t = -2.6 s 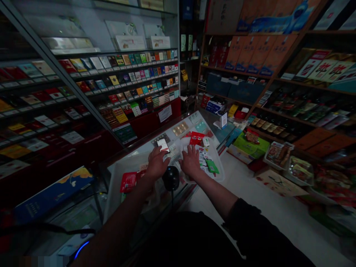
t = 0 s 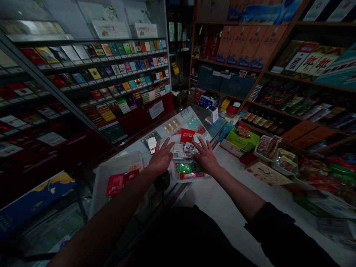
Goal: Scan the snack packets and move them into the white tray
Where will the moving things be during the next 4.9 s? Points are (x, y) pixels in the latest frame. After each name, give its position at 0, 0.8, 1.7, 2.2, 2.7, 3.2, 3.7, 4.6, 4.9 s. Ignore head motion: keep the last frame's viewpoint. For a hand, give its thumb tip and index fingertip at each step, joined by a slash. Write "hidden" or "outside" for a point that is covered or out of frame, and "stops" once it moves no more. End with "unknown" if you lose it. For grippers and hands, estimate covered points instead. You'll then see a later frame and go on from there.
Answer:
white and brown snack packet: (182, 158) (158, 158) (149, 163) (150, 162) (144, 160) (125, 168) (114, 184) (119, 192) (121, 190)
left hand: (170, 158)/(170, 161) (146, 154)/(149, 156) (138, 161)/(141, 163) (138, 160)/(140, 162) (132, 159)/(134, 161) (112, 167)/(116, 168) (101, 184)/(106, 185) (119, 185)/(121, 173) (128, 190)/(131, 174)
right hand: (194, 158)/(194, 160) (172, 154)/(173, 155) (164, 159)/(163, 159) (163, 158)/(163, 158) (157, 154)/(157, 155) (141, 160)/(141, 162) (130, 175)/(129, 174) (132, 192)/(130, 179) (146, 192)/(148, 177)

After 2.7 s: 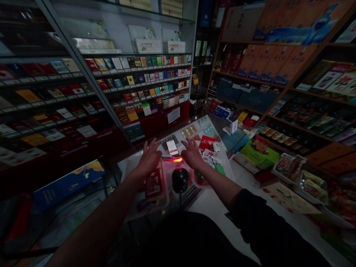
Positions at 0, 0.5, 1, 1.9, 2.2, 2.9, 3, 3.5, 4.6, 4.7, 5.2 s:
white and brown snack packet: (171, 159) (155, 163) (145, 176) (149, 184) (150, 183) stops
green snack packet: (205, 173) (205, 173) (205, 173) (205, 173) (205, 173) (205, 173) (205, 173) (209, 172) (207, 168) (207, 167) (199, 162)
left hand: (159, 157)/(160, 158) (143, 161)/(145, 162) (131, 174)/(134, 176) (147, 179)/(148, 168) (156, 185)/(159, 170) (199, 183)/(200, 171) (203, 181)/(204, 170) (204, 168)/(203, 164) (199, 164)/(199, 166) (199, 163)/(199, 165) (190, 157)/(190, 160)
right hand: (181, 155)/(181, 156) (168, 159)/(167, 160) (156, 171)/(154, 170) (159, 187)/(157, 175) (172, 189)/(174, 175) (216, 184)/(217, 175) (218, 181)/(219, 173) (216, 174)/(216, 167) (219, 169)/(217, 168) (220, 169)/(218, 167) (212, 162)/(210, 161)

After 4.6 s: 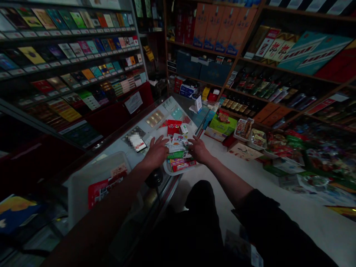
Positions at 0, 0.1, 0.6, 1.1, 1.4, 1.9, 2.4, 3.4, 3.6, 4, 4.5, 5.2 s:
green snack packet: (177, 155) (177, 154) (167, 151) (155, 152) (152, 154) (152, 155) (150, 156) (119, 167) (106, 178) (108, 202) (109, 207) (110, 215)
left hand: (167, 154)/(168, 155) (166, 153)/(168, 155) (154, 151)/(156, 153) (141, 153)/(143, 155) (139, 155)/(141, 156) (137, 158)/(140, 159) (136, 159)/(140, 159) (97, 172)/(103, 173) (82, 186)/(89, 185) (92, 195)/(94, 194) (126, 176)/(125, 172) (182, 168)/(181, 169)
right hand: (189, 152)/(187, 151) (189, 151)/(188, 150) (180, 147)/(178, 147) (169, 148)/(168, 147) (166, 148)/(166, 148) (164, 150)/(164, 150) (163, 148)/(163, 148) (135, 159)/(133, 158) (123, 170)/(122, 170) (118, 200)/(120, 194) (153, 181)/(153, 176) (189, 164)/(192, 162)

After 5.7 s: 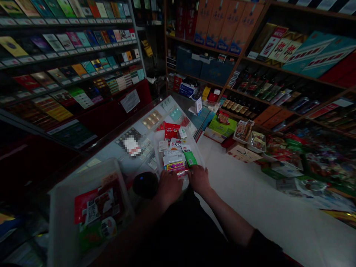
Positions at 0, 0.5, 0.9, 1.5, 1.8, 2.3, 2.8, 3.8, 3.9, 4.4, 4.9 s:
slim red snack packet: (181, 173) (182, 169) (175, 166) (150, 167) (141, 165) (133, 168) (133, 169) (131, 169) (125, 171) (102, 190) hidden
left hand: (183, 179)/(179, 178) (170, 172)/(171, 167) (161, 172)/(162, 169) (128, 175)/(131, 176) (119, 174)/(122, 175) (110, 178)/(114, 178) (113, 177)/(116, 178) (106, 176)/(110, 176) (101, 177)/(106, 176) unknown
right hand: (189, 171)/(191, 169) (194, 169)/(193, 161) (189, 166)/(186, 162) (166, 160)/(164, 163) (157, 159)/(156, 163) (148, 161)/(147, 164) (149, 161)/(148, 164) (144, 166)/(141, 164) (138, 166)/(137, 167) (108, 212)/(98, 199) (123, 209)/(120, 202)

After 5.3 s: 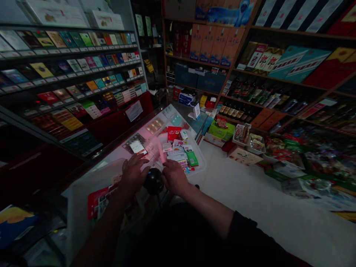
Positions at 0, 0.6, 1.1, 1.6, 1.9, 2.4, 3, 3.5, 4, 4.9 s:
white snack packet with green edge: (177, 156) (177, 156) (178, 156) (178, 156) (177, 155) (168, 153) (154, 156) (146, 162) (143, 167) (117, 185)
left hand: (147, 166)/(149, 162) (169, 159)/(169, 159) (169, 158)/(169, 159) (167, 158)/(169, 158) (167, 157)/(168, 158) (157, 153)/(157, 155) (140, 157)/(141, 160) (130, 165)/(131, 169) (128, 169)/(129, 172) (101, 183)/(105, 182)
right hand: (162, 177)/(161, 174) (187, 158)/(185, 155) (186, 158)/(184, 154) (187, 156)/(185, 155) (187, 154)/(186, 153) (180, 152)/(178, 153) (168, 154)/(165, 154) (159, 159)/(158, 159) (156, 163)/(156, 162) (130, 191)/(129, 187)

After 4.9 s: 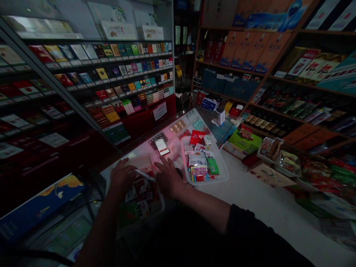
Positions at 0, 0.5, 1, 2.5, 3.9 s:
white snack packet with green edge: (145, 175) (140, 194) hidden (132, 212) (132, 212)
yellow and pink candy packet: (199, 171) (199, 171) (199, 171) (201, 168) (193, 159)
left hand: (133, 170)/(136, 170) (129, 187)/(131, 183) (151, 186)/(147, 179) (196, 169)/(196, 167) (185, 156)/(185, 153)
right hand: (156, 184)/(155, 179) (151, 203)/(149, 199) (174, 202)/(172, 200) (208, 169)/(206, 169) (204, 154)/(202, 151)

